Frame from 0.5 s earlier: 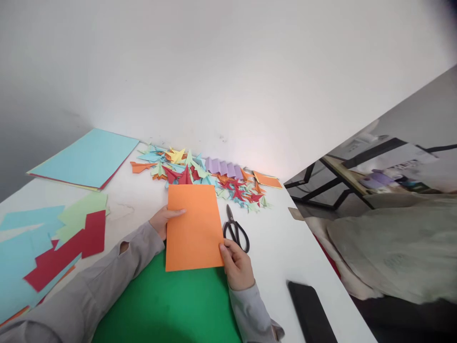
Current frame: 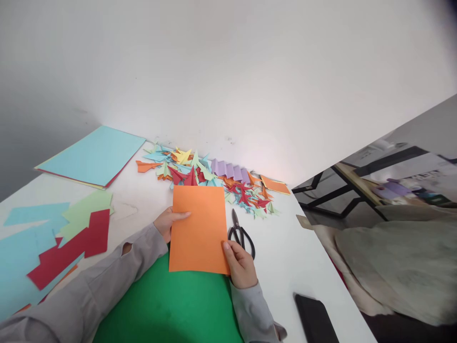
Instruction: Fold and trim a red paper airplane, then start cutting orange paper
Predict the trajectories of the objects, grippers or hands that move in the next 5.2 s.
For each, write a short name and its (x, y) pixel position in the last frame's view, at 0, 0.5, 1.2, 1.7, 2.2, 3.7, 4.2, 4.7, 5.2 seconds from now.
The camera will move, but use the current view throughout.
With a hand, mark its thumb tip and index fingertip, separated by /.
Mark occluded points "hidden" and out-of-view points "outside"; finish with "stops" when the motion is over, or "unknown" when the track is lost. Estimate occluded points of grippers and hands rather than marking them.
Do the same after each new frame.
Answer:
orange paper sheet: (199, 229) (197, 222) (191, 210) (188, 206) (188, 202) (181, 198) (187, 206) stops
black-handled scissors: (239, 232) (239, 232) (236, 231) (270, 236) (231, 240) (229, 255) (229, 249) stops
left hand: (192, 213)/(195, 206) (191, 209)/(193, 206) (180, 198)/(182, 193) (177, 197)/(180, 190) (178, 202)/(179, 188) (173, 193)/(174, 184) (178, 201)/(178, 187) (170, 195)/(177, 186) (178, 200)/(178, 187)
right hand: (224, 242)/(216, 245) (222, 242)/(215, 240) (236, 237)/(240, 230) (272, 237)/(252, 217) (244, 232)/(216, 223) (247, 244)/(202, 246) (254, 234)/(216, 218) (253, 235)/(215, 222) (252, 234)/(216, 217)

